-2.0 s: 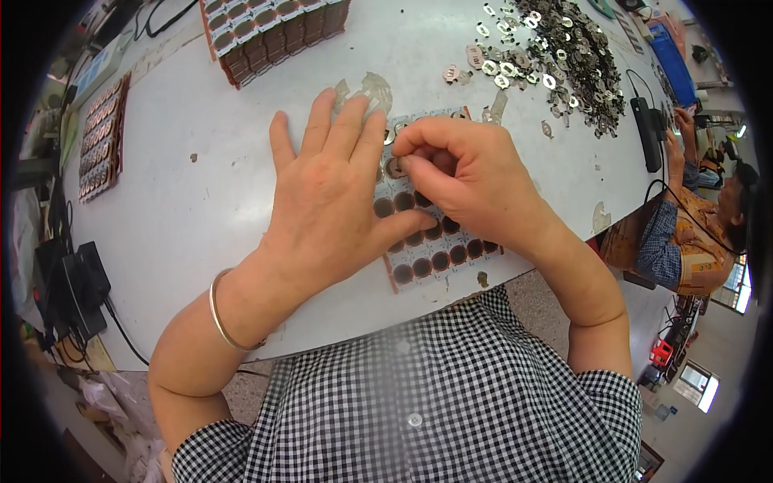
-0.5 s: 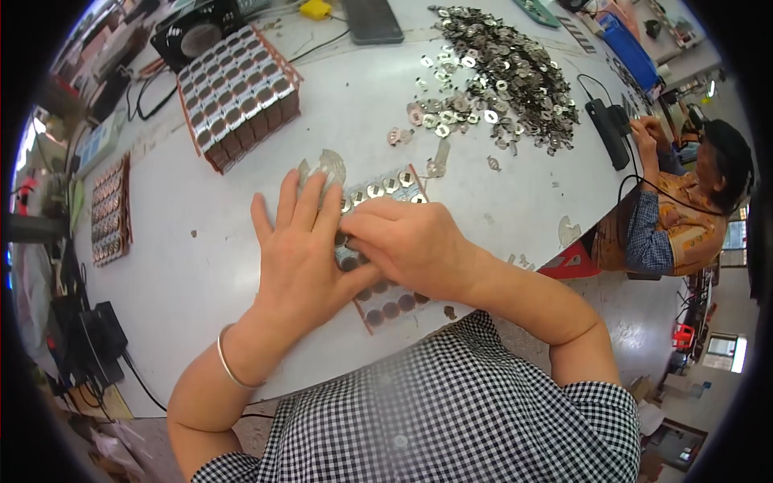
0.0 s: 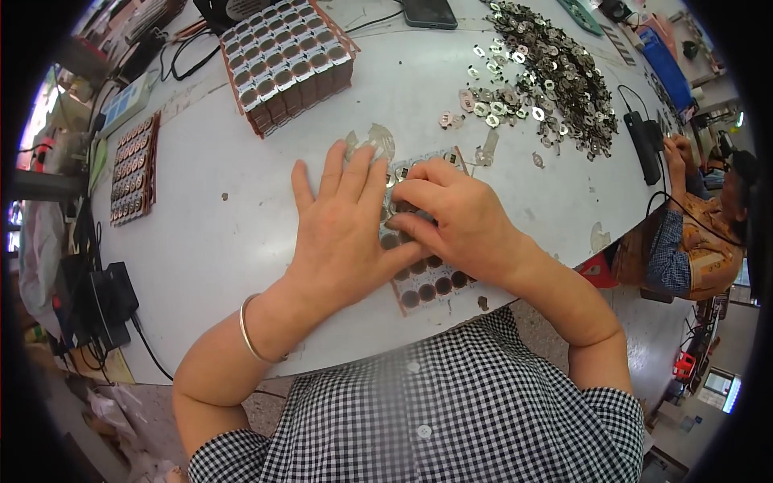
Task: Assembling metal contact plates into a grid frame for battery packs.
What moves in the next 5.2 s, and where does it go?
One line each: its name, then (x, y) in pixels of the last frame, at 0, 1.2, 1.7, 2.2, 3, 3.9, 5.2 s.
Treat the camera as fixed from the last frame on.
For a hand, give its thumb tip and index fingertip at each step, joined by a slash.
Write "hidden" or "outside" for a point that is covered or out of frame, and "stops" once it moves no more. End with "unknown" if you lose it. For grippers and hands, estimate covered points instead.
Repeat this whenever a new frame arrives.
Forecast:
metal contact plate: (399, 206) hidden (418, 203) stops
metal contact plate: hidden (399, 208) (427, 180) (457, 165) outside hidden hidden
metal contact plate: hidden hidden hidden hidden hidden (478, 144) (408, 207)
left hand: (405, 243)/(379, 161) (408, 247)/(376, 164) (407, 246)/(371, 164) (406, 246)/(370, 166) (425, 247)/(385, 166) (396, 249)/(366, 165) (411, 249)/(378, 164)
right hand: (403, 223)/(399, 197) (405, 205)/(403, 202) (430, 175)/(422, 173) (467, 165)/(448, 159) outside (484, 155)/(477, 136) (414, 207)/(410, 200)

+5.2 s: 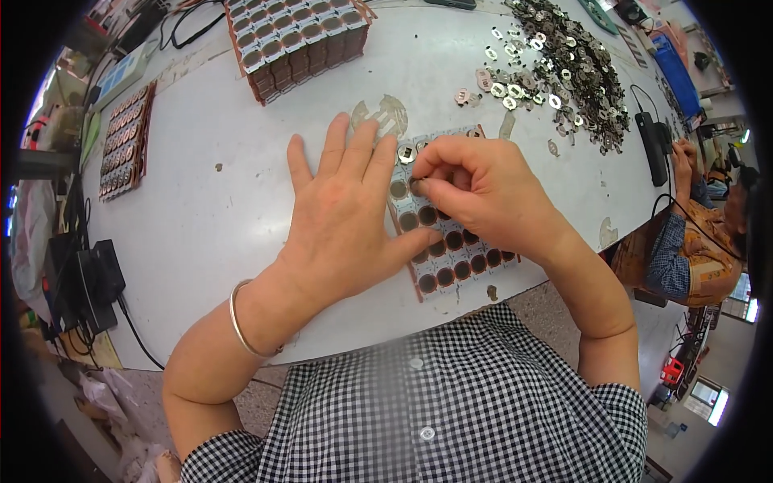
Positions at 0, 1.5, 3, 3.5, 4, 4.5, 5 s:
metal contact plate: hidden (485, 87) (405, 185) (401, 184) (401, 190) stops
left hand: (418, 230)/(388, 137) (413, 240)/(383, 143) (416, 228)/(385, 138) (409, 218)/(388, 138) (408, 222)/(391, 140) (410, 230)/(392, 145) (398, 234)/(381, 140)
right hand: (426, 185)/(421, 178) (479, 106)/(475, 83) (417, 176)/(416, 176) (417, 185)/(406, 170) (415, 194)/(397, 175) (414, 195)/(395, 180) (421, 197)/(405, 175)

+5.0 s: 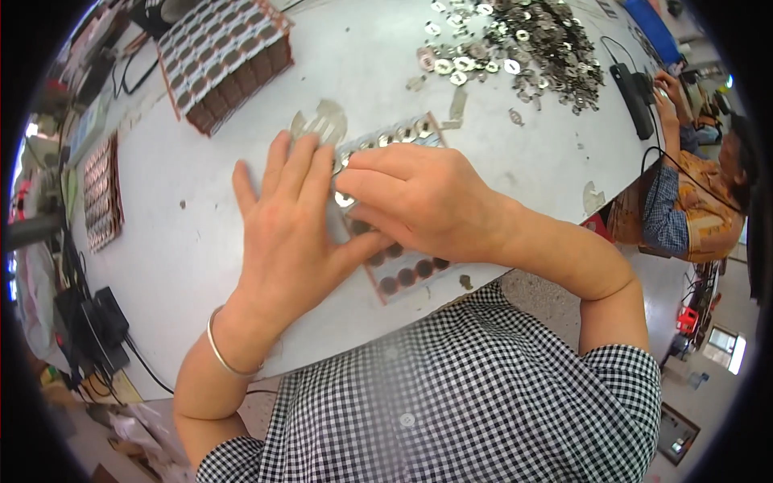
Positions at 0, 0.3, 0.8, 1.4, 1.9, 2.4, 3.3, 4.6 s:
grid frame with round cells: (405, 208) (391, 212) (382, 201) stops
metal contact plate: hidden hidden (416, 67) (449, 119) (441, 160) (412, 171) (426, 185) (426, 185)
left hand: (362, 236)/(324, 147) (376, 249)/(336, 141) (395, 246)/(334, 143) (449, 220)/(412, 120) (371, 166)/(370, 101) (361, 155)/(376, 106) (361, 166)/(371, 115) (375, 161)/(375, 112)
right hand: (373, 197)/(351, 180) (461, 94)/(453, 81) (421, 75)/(416, 64) (466, 118)/(459, 113) (451, 155)/(440, 150) (422, 164)/(411, 162) (481, 146)/(473, 118) (421, 184)/(414, 175)

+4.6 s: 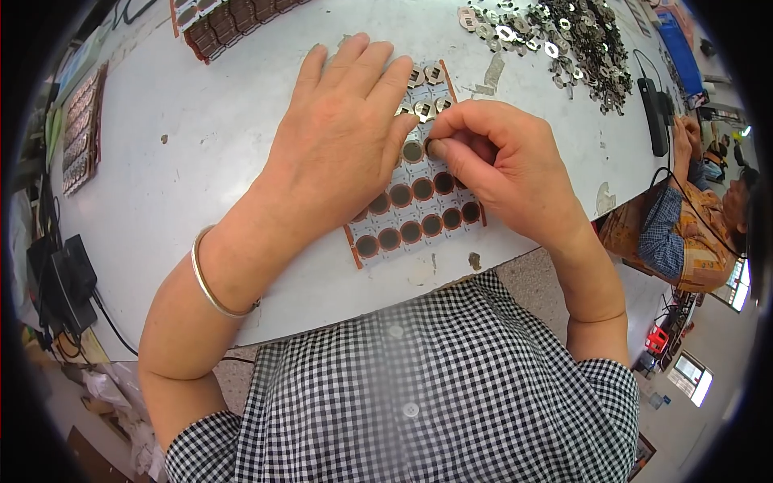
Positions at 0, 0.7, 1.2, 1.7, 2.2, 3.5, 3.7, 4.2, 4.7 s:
metal contact plate: hidden hidden hidden hidden (518, 94) (505, 144) (500, 145) (484, 151) (416, 157)
right hand: (443, 146)/(437, 135) (436, 161)/(425, 135) (498, 56)/(493, 38) (515, 84)/(513, 64) (534, 93)/(527, 76) (510, 158)/(504, 118) (512, 157)/(513, 115) (495, 151)/(488, 139) (430, 150)/(420, 139)

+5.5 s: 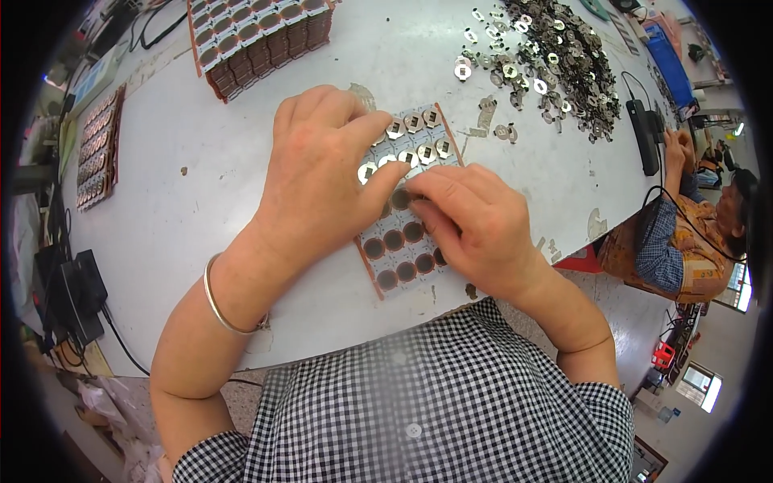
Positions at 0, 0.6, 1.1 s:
metal contact plate: (504, 133) (504, 133) (517, 144)
right hand: (422, 202)/(413, 182) (518, 144)/(517, 121) (521, 144)/(509, 128)

